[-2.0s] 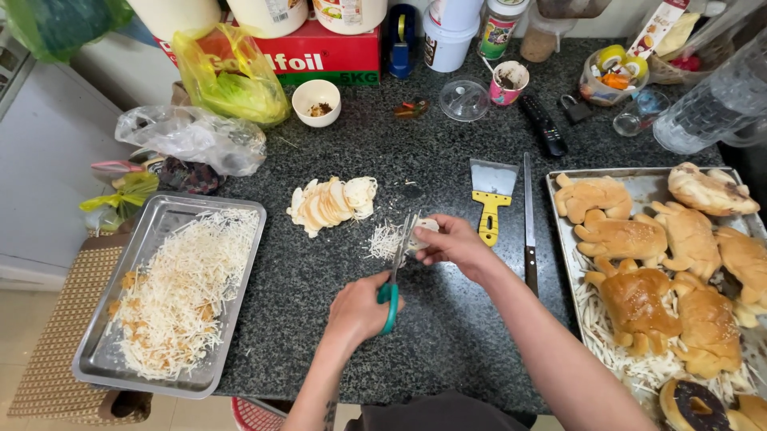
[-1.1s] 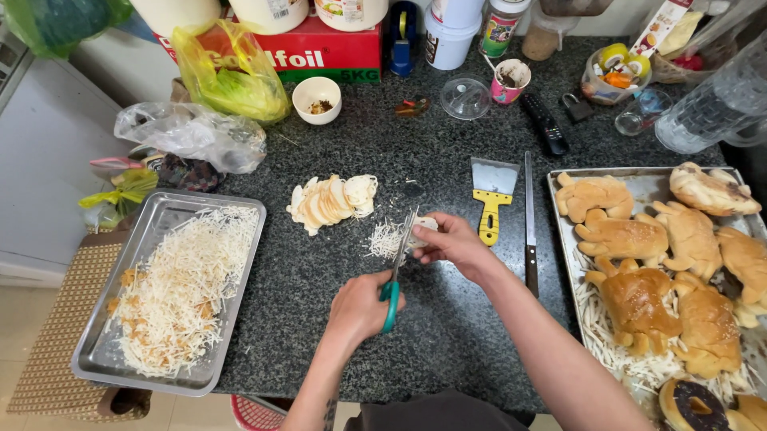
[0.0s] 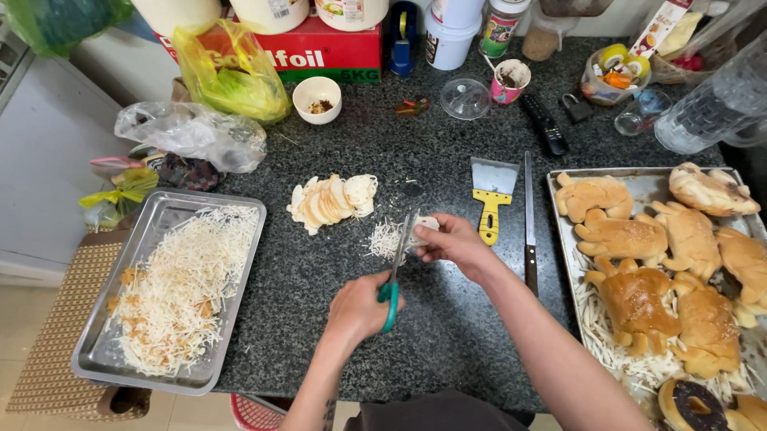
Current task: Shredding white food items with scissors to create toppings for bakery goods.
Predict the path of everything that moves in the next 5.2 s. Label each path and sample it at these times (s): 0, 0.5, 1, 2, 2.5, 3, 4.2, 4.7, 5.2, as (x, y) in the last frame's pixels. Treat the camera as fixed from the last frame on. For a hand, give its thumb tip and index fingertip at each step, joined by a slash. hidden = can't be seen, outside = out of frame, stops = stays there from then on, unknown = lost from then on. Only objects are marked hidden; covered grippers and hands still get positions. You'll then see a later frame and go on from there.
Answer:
small stack of white bread slices: (423, 230) (423, 229) (422, 229) (415, 240) (410, 243) (413, 238) (420, 228) (415, 238) (415, 237)
right hand: (415, 229)/(417, 229) (415, 225)/(417, 226) (415, 228)/(416, 228) (406, 240)/(409, 241) (403, 243)/(405, 244) (408, 238)/(410, 238) (411, 230)/(415, 232) (405, 240)/(407, 239) (405, 242)/(408, 242)

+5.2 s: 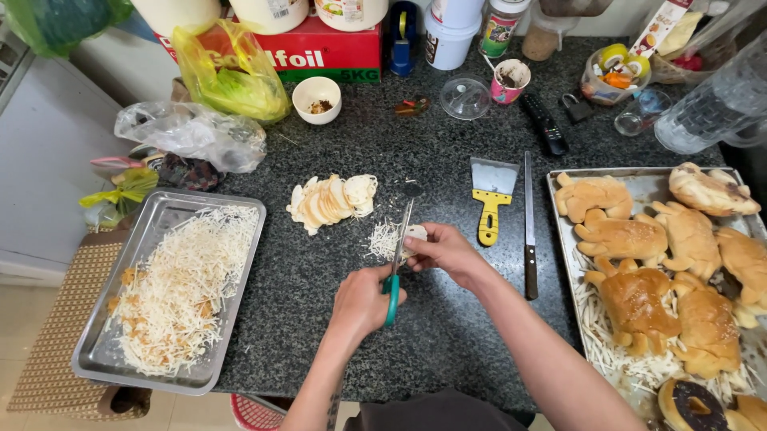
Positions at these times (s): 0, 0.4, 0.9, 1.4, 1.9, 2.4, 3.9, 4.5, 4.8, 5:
right hand: (405, 241)/(408, 241) (407, 238)/(408, 237) (413, 228)/(415, 227) (413, 229)/(414, 228) (406, 237)/(409, 238) (408, 238)/(409, 238) (411, 232)/(412, 231) stops

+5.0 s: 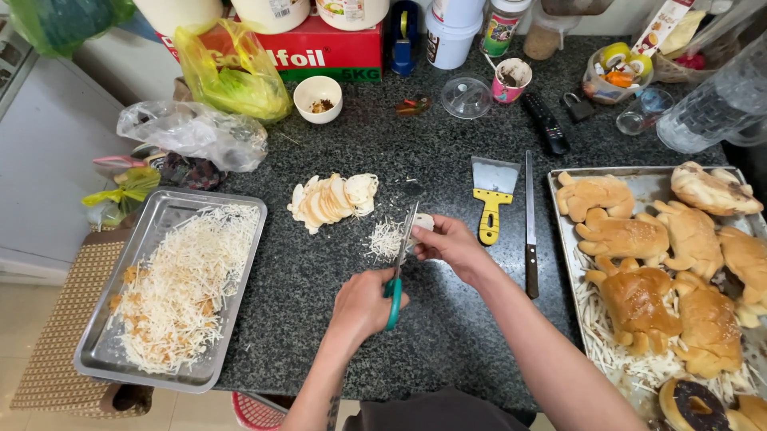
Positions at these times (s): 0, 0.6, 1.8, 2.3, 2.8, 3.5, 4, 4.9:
left hand: (406, 298)/(400, 295) (402, 293)/(397, 284) (406, 294)/(400, 293) (400, 294)/(392, 279) (404, 298)/(399, 282) (408, 297)/(403, 277) (409, 299)/(399, 282) (408, 297)/(401, 294)

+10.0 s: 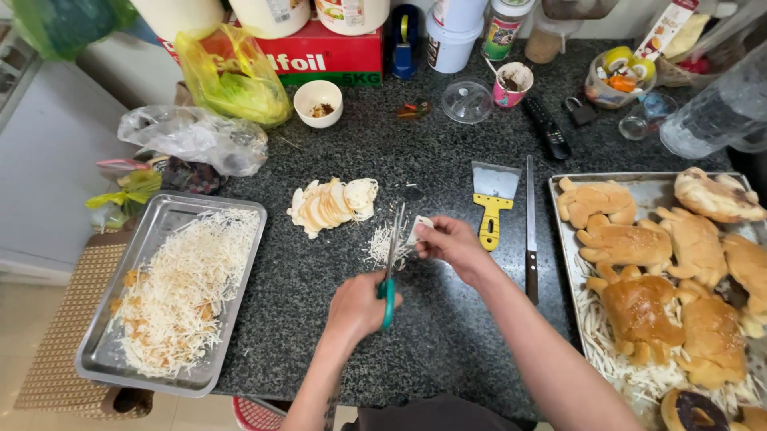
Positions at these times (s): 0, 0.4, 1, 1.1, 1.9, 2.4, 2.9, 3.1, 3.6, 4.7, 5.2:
teal-handled scissors: (389, 266) (408, 276) (423, 278) (424, 275) (395, 259) (396, 258) (398, 256) (396, 256) (397, 256) (402, 255) (403, 257)
small stack of white bread slices: (421, 227) (430, 228) (434, 229) (433, 227) (421, 215) (417, 214) (417, 210) (415, 210) (418, 207) (421, 209) (426, 208)
left hand: (400, 301)/(391, 298) (419, 309)/(406, 286) (438, 309)/(428, 307) (438, 307)/(428, 304) (396, 290)/(394, 272) (397, 291)/(398, 292) (396, 290)/(400, 287) (397, 287)/(398, 283) (397, 290)/(396, 274) (402, 290)/(405, 270) (406, 292)/(405, 282)
right hand: (418, 227)/(419, 230) (423, 230)/(424, 230) (428, 231)/(426, 232) (428, 230)/(426, 231) (420, 219)/(418, 220) (415, 218)/(412, 222) (414, 214)/(412, 218) (412, 215)/(410, 217) (419, 212)/(417, 214) (418, 214)/(416, 217) (425, 214)/(421, 216)

